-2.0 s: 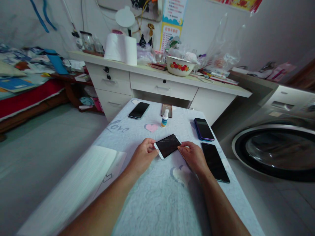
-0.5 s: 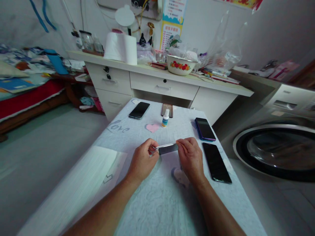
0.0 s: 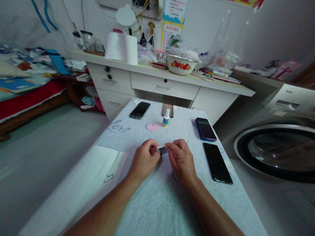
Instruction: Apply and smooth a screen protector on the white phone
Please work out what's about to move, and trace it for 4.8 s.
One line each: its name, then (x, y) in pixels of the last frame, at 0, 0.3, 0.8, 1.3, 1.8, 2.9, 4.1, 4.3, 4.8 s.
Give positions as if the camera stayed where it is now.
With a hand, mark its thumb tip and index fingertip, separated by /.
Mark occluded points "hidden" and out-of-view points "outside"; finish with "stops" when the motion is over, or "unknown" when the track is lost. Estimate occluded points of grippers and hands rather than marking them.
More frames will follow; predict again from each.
right hand: (170, 149)/(164, 145) (165, 152)/(159, 147) (176, 148)/(170, 144) (186, 143)/(182, 141) (174, 148)/(167, 145) (178, 147)/(173, 144) (179, 146)/(173, 144) (173, 149)/(167, 146) (167, 151)/(159, 146)

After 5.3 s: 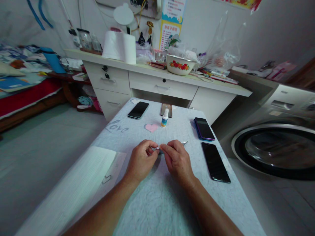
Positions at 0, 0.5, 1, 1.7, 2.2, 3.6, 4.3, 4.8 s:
right hand: (166, 151)/(159, 147) (164, 152)/(155, 148) (163, 151)/(156, 149) (176, 147)/(170, 144) (185, 142)/(181, 140) (187, 142)/(185, 144) (187, 144)/(184, 145) unknown

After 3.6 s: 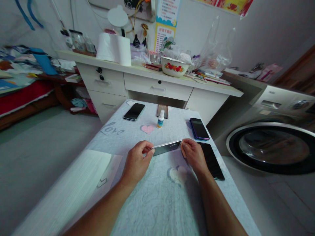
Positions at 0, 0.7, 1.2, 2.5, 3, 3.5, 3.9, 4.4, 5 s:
white phone: (167, 148) (167, 148) (167, 147) (163, 150) (163, 150) (166, 150) (167, 148) (170, 144) (167, 141)
left hand: (153, 150)/(153, 149) (153, 150)/(154, 148) (153, 150)/(153, 149) (158, 158)/(160, 150) (161, 153)/(164, 148) (163, 153)/(166, 148) (164, 151)/(168, 148) (161, 145)/(164, 143) (159, 144)/(162, 141)

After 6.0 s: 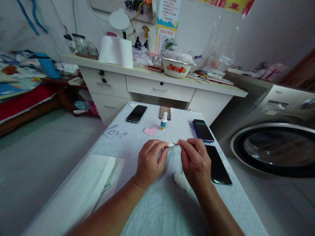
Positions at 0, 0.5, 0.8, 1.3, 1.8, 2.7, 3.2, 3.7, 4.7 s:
right hand: (185, 148)/(179, 141) (176, 152)/(168, 145) (182, 151)/(175, 144) (187, 148)/(179, 143) (179, 152)/(171, 145) (183, 152)/(174, 145) (177, 153)/(170, 146) (188, 149)/(182, 145) (182, 152)/(175, 146)

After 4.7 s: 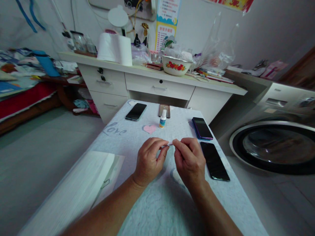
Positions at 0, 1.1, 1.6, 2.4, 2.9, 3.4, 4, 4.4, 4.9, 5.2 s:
left hand: (167, 147)/(168, 145) (166, 148)/(168, 145) (167, 148)/(169, 146) (167, 148)/(169, 146) (167, 148)/(169, 146) (168, 148)/(169, 145) (166, 146)/(167, 145) (162, 145)/(164, 143) (157, 142)/(158, 140) (156, 141)/(156, 139)
right hand: (180, 148)/(173, 142) (186, 146)/(180, 141) (177, 149)/(170, 143) (187, 146)/(181, 141) (181, 148)/(174, 142) (177, 150)/(170, 143) (187, 143)/(181, 139) (186, 141)/(183, 140) (179, 142)/(176, 140) (177, 143)/(174, 141)

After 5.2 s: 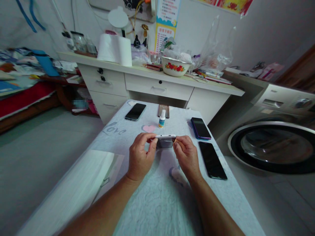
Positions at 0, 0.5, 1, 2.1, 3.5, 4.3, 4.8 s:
white phone: (165, 141) (166, 141) (171, 142) (166, 148) stops
left hand: (155, 140)/(155, 138) (156, 140)/(157, 137) (159, 143)/(161, 141) (161, 153)/(163, 148) (158, 149)/(161, 147) stops
right hand: (176, 142)/(172, 140) (178, 142)/(175, 141) (184, 142)/(179, 140) (174, 146)/(169, 145) (174, 145)/(169, 145) (168, 148)/(162, 147) (173, 147)/(167, 147)

